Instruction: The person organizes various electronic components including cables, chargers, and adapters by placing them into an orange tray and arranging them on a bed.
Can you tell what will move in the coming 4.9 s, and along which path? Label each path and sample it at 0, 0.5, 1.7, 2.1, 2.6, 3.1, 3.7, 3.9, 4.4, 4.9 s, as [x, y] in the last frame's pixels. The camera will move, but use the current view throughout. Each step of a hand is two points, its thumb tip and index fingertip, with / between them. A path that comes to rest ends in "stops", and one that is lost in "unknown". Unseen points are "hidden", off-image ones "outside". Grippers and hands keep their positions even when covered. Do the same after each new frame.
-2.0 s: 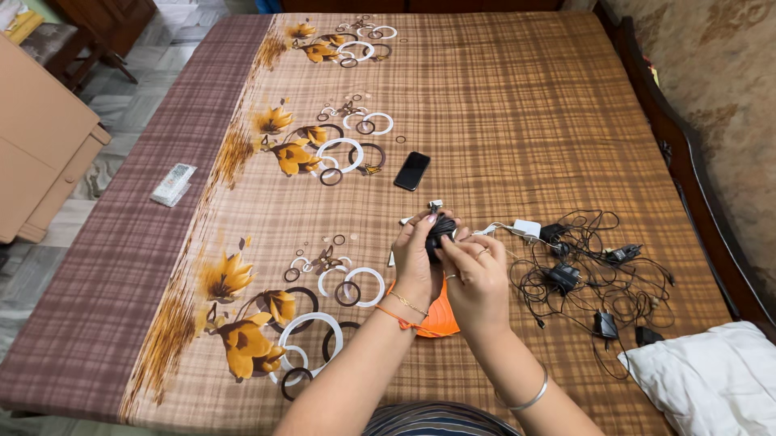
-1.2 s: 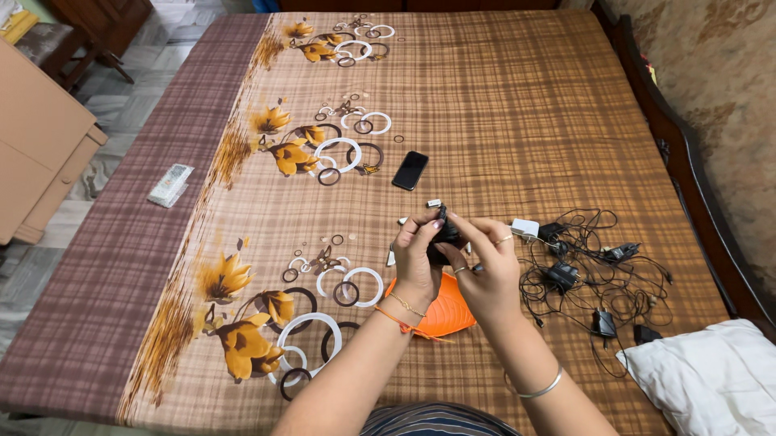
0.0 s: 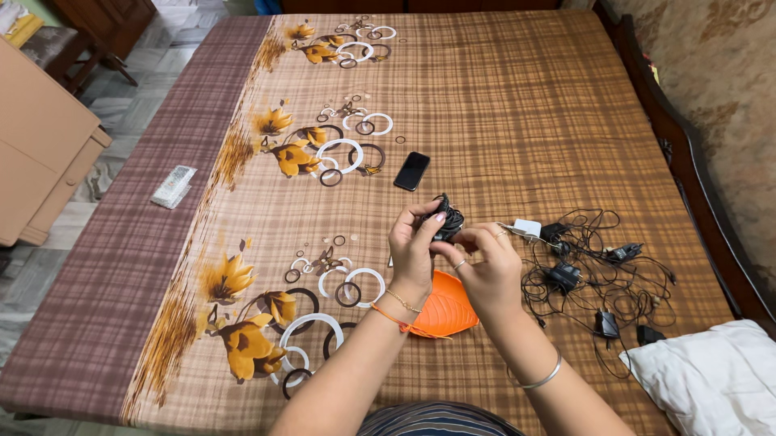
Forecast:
black charger with wound cord: [445, 223] [442, 228] [439, 232] [438, 226] [434, 233] [440, 240] [429, 244] [410, 246] [396, 269] [348, 250]
left hand: [437, 215]/[436, 206] [432, 213]/[433, 205] [433, 218]/[432, 211] [433, 216]/[428, 211] [426, 218]/[423, 212] [435, 226]/[432, 215] [419, 230]/[417, 224] [400, 233]/[407, 231] [386, 259]/[390, 261] [356, 249]/[348, 248]
right hand: [439, 246]/[460, 238] [455, 243]/[465, 237] [453, 242]/[459, 237] [450, 238]/[456, 234] [443, 239]/[448, 232] [441, 248]/[459, 241] [431, 237]/[444, 232] [420, 248]/[426, 239] [398, 263]/[406, 261] [444, 249]/[452, 252]

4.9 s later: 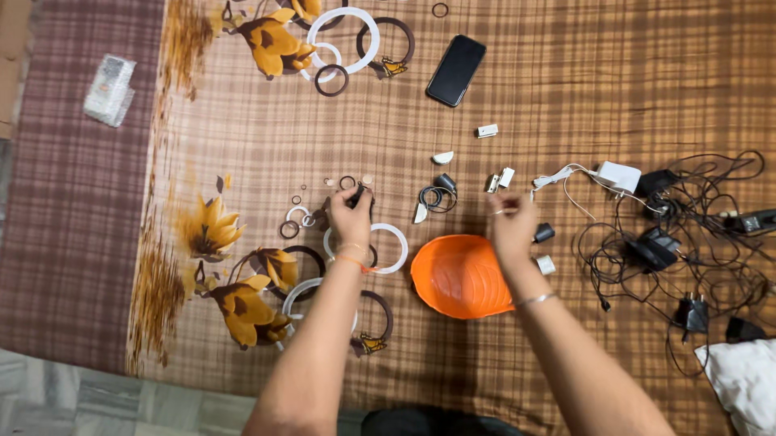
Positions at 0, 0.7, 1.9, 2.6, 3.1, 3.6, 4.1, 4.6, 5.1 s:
black charger with wound cord: [358, 197] [372, 226] stops
small white rectangular connector: [487, 130] [487, 130] [487, 130] [493, 191] [497, 238] [481, 267] [456, 291] [430, 278] [435, 272]
small white rectangular connector: [492, 183] [473, 194] [467, 214] [447, 209] [465, 241] [471, 267] [448, 290] [425, 277] [428, 271]
small white rectangular connector: [506, 177] [480, 196] [475, 218] [452, 211] [470, 245] [476, 268] [452, 290] [427, 277] [432, 271]
left hand: [369, 191]/[357, 188] [467, 192]/[462, 182] [469, 225]/[471, 215] [456, 213]/[455, 205] [465, 236]/[464, 233] [474, 265]/[473, 261] [450, 284]/[449, 282] [429, 282]/[431, 275] [427, 283]/[428, 266]
right hand: [489, 197]/[499, 200] [476, 206]/[483, 194] [482, 219]/[480, 211] [488, 173]/[471, 161] [489, 244]/[491, 227] [486, 273]/[491, 251] [462, 297]/[460, 278] [432, 280]/[434, 272] [442, 276]/[443, 269]

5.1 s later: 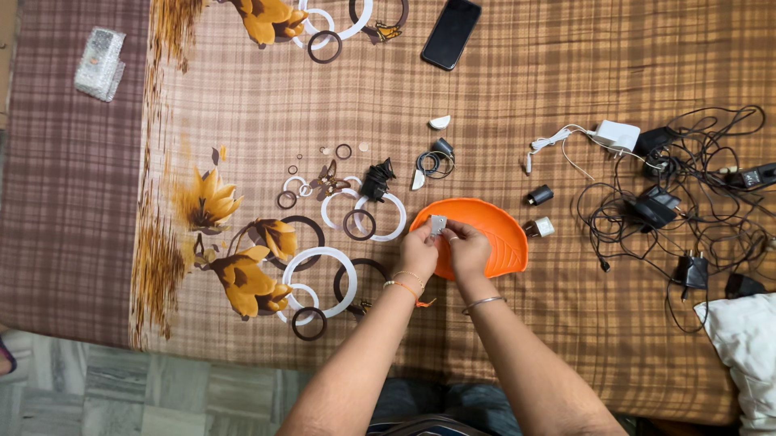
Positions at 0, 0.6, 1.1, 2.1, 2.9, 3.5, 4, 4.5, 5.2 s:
white half-round piece: [439, 121] [439, 121] [439, 121] [500, 188] [467, 208] [458, 217] [454, 227] [458, 233] [458, 243]
white half-round piece: [418, 179] [418, 179] [418, 179] [416, 179] [449, 213] [452, 220] [449, 231] [453, 236] [453, 246]
left hand: [432, 237]/[432, 219] [430, 236]/[427, 218] [417, 204]/[421, 194] [413, 181]/[417, 172] [448, 218]/[450, 205] [450, 222]/[451, 211] [449, 227]/[448, 220] [447, 228]/[450, 221] [446, 242]/[447, 233]
right hand: [446, 229]/[448, 222] [448, 233]/[449, 222] [472, 152]/[477, 140] [516, 184]/[512, 181] [473, 213]/[474, 197] [464, 225]/[461, 210] [457, 232]/[455, 220] [466, 237]/[458, 229] [460, 255]/[455, 245]

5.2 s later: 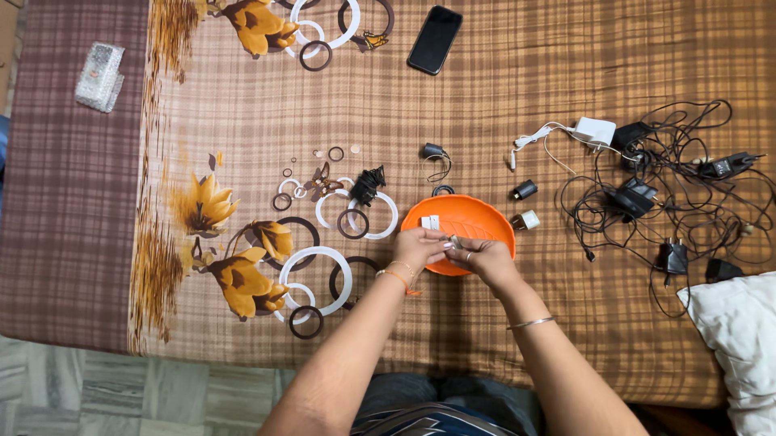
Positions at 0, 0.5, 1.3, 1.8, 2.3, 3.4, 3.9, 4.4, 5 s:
white half-round piece: [453, 242] [456, 211] [431, 210] stops
white half-round piece: [449, 245] [438, 221] [432, 223] [439, 216] stops
small dark cable ring: [443, 191] [443, 191] [443, 191] [450, 187] [452, 230] [437, 247] stops
small black adapter with thin wire: [433, 150] [433, 150] [433, 150] [433, 150] [433, 150] [433, 150] [445, 153] [442, 181] [442, 220]
left hand: [442, 241]/[443, 233] [438, 243]/[445, 236] [436, 256]/[435, 246] [435, 250]/[438, 236] [411, 230]/[410, 216] [409, 236]/[401, 224] [411, 207]/[415, 196] [445, 181]/[447, 162] [450, 231]/[447, 213]
right hand: [456, 251]/[451, 243] [461, 219]/[459, 202] [444, 212]/[438, 200] [457, 187]/[466, 181] [461, 222]/[469, 222] [468, 189]/[479, 191] [448, 163]/[450, 142] [458, 193]/[458, 171] [498, 231]/[496, 214]

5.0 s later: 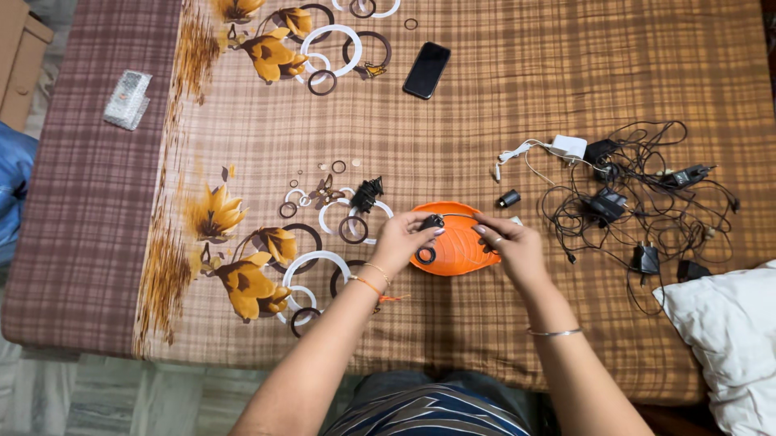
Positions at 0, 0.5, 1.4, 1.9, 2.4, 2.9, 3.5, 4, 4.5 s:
small black adapter with thin wire: [432, 223] [446, 230] [436, 238] [436, 252] stops
black cylindrical adapter: [508, 199] [508, 199] [508, 199] [508, 199] [508, 199] [508, 199] [510, 199] [467, 211] [473, 224]
left hand: [439, 230]/[436, 216] [452, 238]/[451, 225] [442, 248]/[442, 224] [425, 254]/[424, 234] [414, 259]/[415, 248] [412, 255]/[413, 244] [413, 241]/[416, 231] [434, 226]/[434, 216] [438, 229]/[438, 214]
right hand: [481, 230]/[478, 217] [467, 224]/[455, 213] [442, 245]/[446, 231] [439, 258]/[442, 247] [433, 263]/[428, 247] [448, 259]/[459, 234] [502, 211]/[517, 196] [477, 216]/[474, 209] [475, 228]/[476, 218]

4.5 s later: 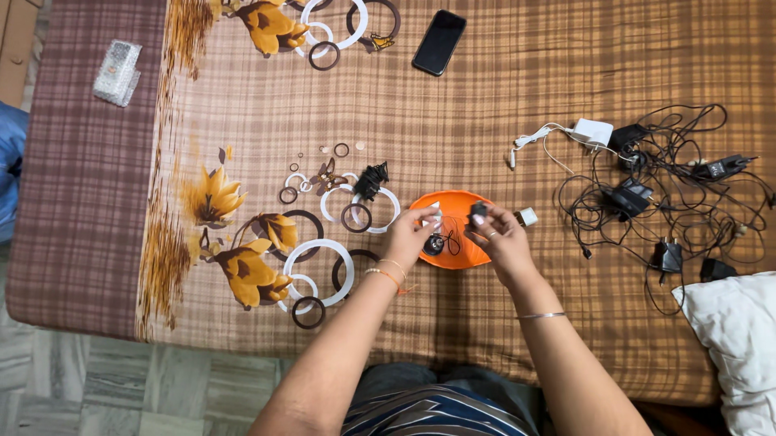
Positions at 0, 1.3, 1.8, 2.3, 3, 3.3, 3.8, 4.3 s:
small black adapter with thin wire: [434, 243] [412, 236] hidden hidden [419, 235] [420, 237] [418, 237] [415, 233]
black cylindrical adapter: [478, 214] [474, 225] [465, 231] [459, 217] [445, 246] [440, 250] [434, 252] [433, 247]
left hand: [441, 221]/[441, 204] [410, 220]/[413, 215] [425, 227]/[419, 216] [426, 254]/[427, 253] [420, 245]/[418, 244] [415, 251]/[424, 243] [407, 246]/[420, 240] [409, 246]/[419, 239]
right hand: [480, 219]/[482, 207] [475, 230]/[477, 217] [456, 237]/[462, 223] [453, 222]/[463, 213] [446, 253]/[452, 242] [445, 258]/[443, 241] [439, 262]/[435, 245] [524, 215]/[547, 197]

